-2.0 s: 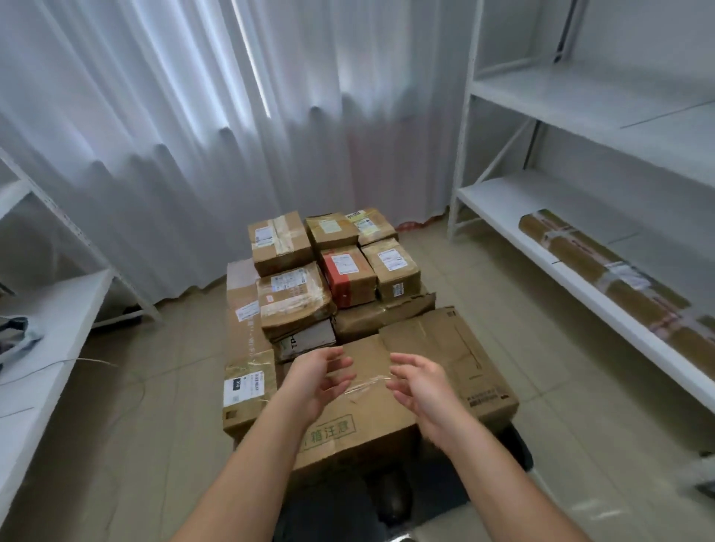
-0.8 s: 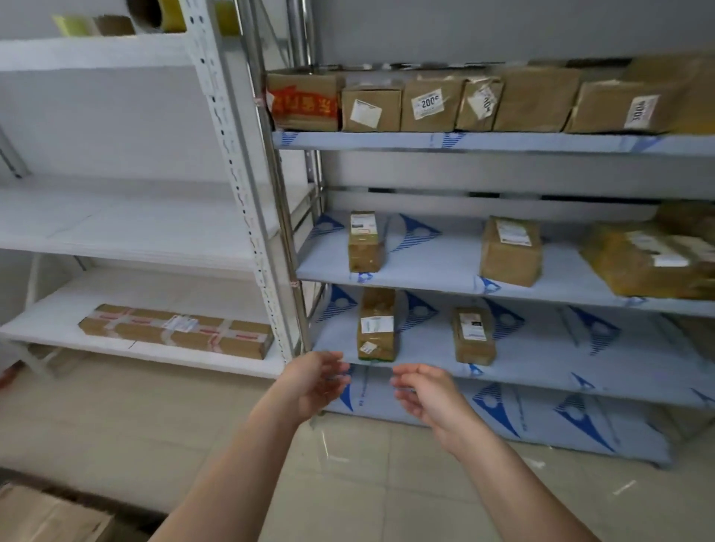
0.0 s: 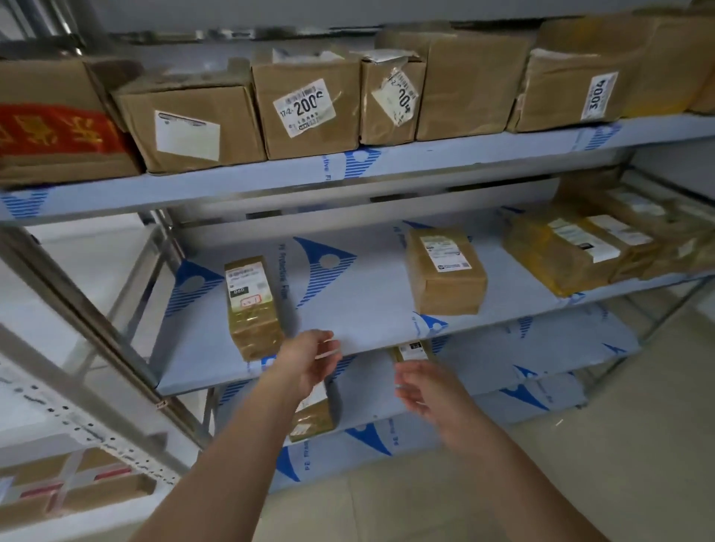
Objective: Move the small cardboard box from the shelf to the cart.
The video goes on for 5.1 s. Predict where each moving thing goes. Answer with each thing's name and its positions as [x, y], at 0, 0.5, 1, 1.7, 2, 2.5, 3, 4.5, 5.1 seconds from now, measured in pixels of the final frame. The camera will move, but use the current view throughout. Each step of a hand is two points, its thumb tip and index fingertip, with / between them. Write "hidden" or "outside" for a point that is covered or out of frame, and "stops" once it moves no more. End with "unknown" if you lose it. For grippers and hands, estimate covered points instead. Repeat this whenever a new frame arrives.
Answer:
small brown cardboard box with white label: [445, 270] [445, 270] [436, 272] [436, 283] [373, 339] outside hidden hidden hidden
left hand: [326, 339]/[333, 340] [389, 287]/[394, 290] [433, 262]/[425, 287] [423, 296]/[429, 305] [359, 368]/[364, 384] outside unknown
right hand: [400, 377]/[396, 374] [474, 313]/[475, 300] [491, 270]/[488, 273] [473, 282]/[474, 285] [419, 345]/[419, 335] outside unknown

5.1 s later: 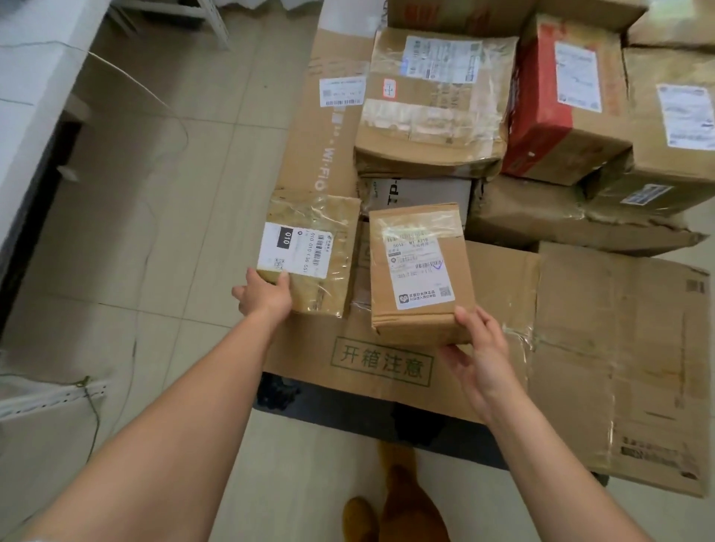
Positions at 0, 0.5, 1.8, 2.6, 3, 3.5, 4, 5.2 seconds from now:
small brown cardboard box with white label: [420, 272] [426, 263] [386, 272] stops
left hand: [285, 268]/[258, 273] [275, 268]/[257, 274] [322, 380]/[332, 372] unknown
right hand: [454, 312]/[464, 303] [459, 305]/[464, 294] [445, 409]/[461, 386] unknown

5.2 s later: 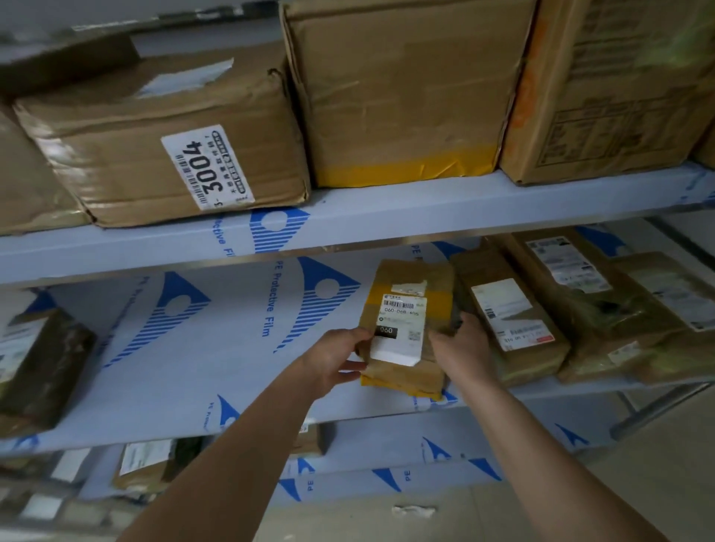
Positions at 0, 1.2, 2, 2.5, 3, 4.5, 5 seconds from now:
cardboard box with yellow tape: [407, 326] outside outside hidden hidden outside hidden
left hand: [369, 331]/[372, 343] outside unknown
right hand: [424, 329]/[438, 321] outside outside unknown

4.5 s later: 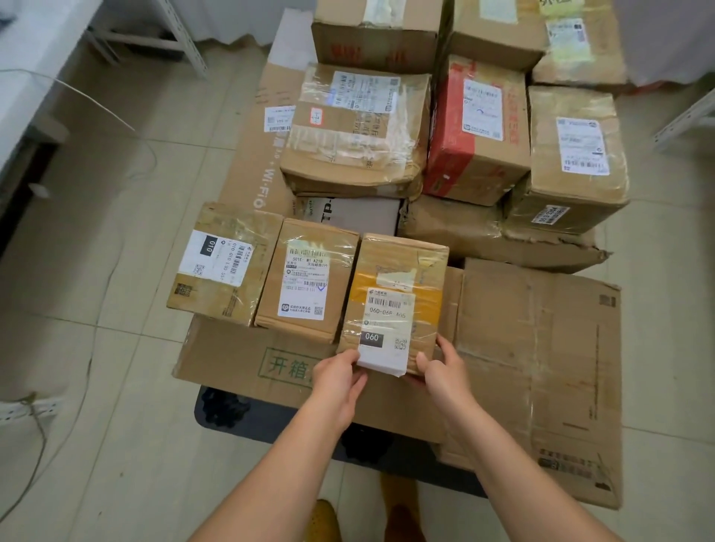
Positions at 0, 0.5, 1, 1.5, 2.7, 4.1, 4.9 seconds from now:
left hand: [361, 356]/[358, 353] [365, 368]/[360, 366] [393, 442]/[399, 430] outside unknown
right hand: [420, 356]/[433, 331] [434, 360]/[453, 340] [513, 446]/[507, 412] unknown

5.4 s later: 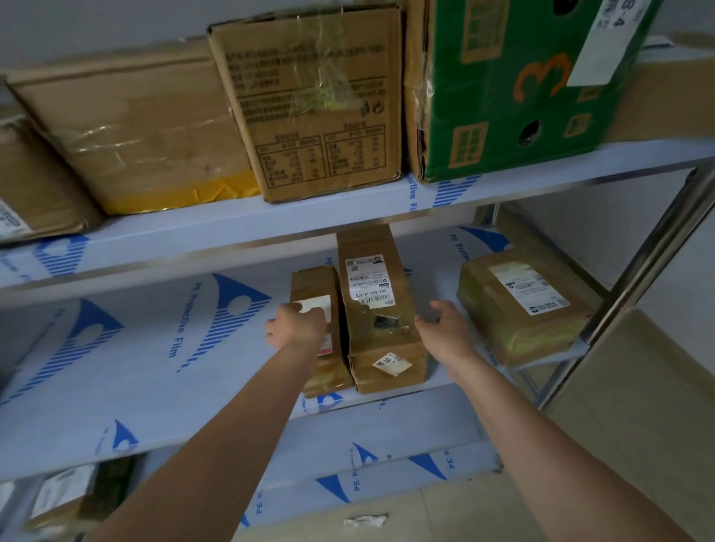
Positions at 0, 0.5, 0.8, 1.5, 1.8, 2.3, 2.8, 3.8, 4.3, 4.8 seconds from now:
long cardboard box with two white labels: [380, 307] [363, 296] stops
clear-taped cardboard box with white label: [522, 305] [529, 302] [523, 312] [508, 413] [476, 499] outside outside hidden hidden hidden
left hand: [312, 316]/[299, 308] [475, 306]/[479, 304] [506, 325]/[504, 330] [479, 448]/[477, 451] outside/[432, 537] outside unknown
right hand: [419, 314]/[429, 300] [517, 300]/[537, 263] [522, 292]/[544, 286] [530, 398]/[544, 378] [514, 480]/[526, 437] outside outside unknown

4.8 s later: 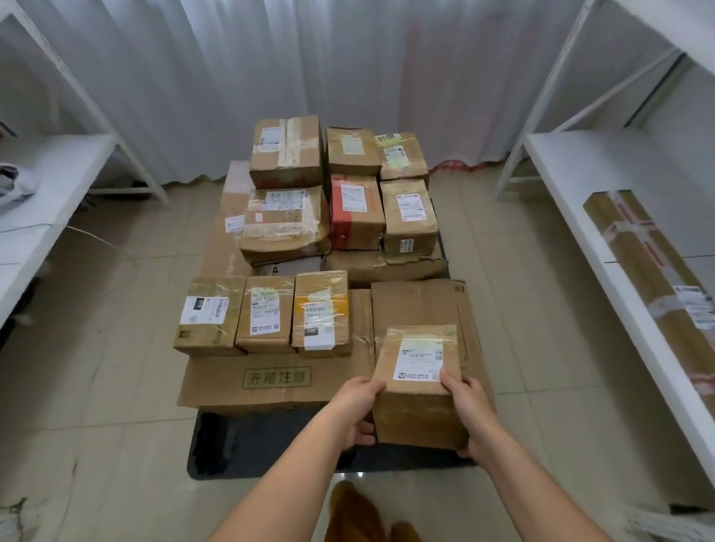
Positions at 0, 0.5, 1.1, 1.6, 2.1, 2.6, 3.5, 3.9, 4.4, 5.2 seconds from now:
clear-taped cardboard box with white label: [419, 383] [412, 335] [396, 292] [397, 292] [397, 296] [397, 296] [397, 296] hidden hidden hidden
left hand: [383, 382]/[376, 383] [384, 349]/[383, 343] [381, 314]/[378, 311] [381, 310]/[380, 300] [387, 301]/[391, 301] [386, 296]/[391, 295] outside unknown
right hand: [442, 369]/[454, 375] [426, 339]/[433, 334] [416, 308]/[426, 285] [416, 322]/[426, 306] [437, 302]/[438, 289] [454, 294]/[449, 283] outside unknown

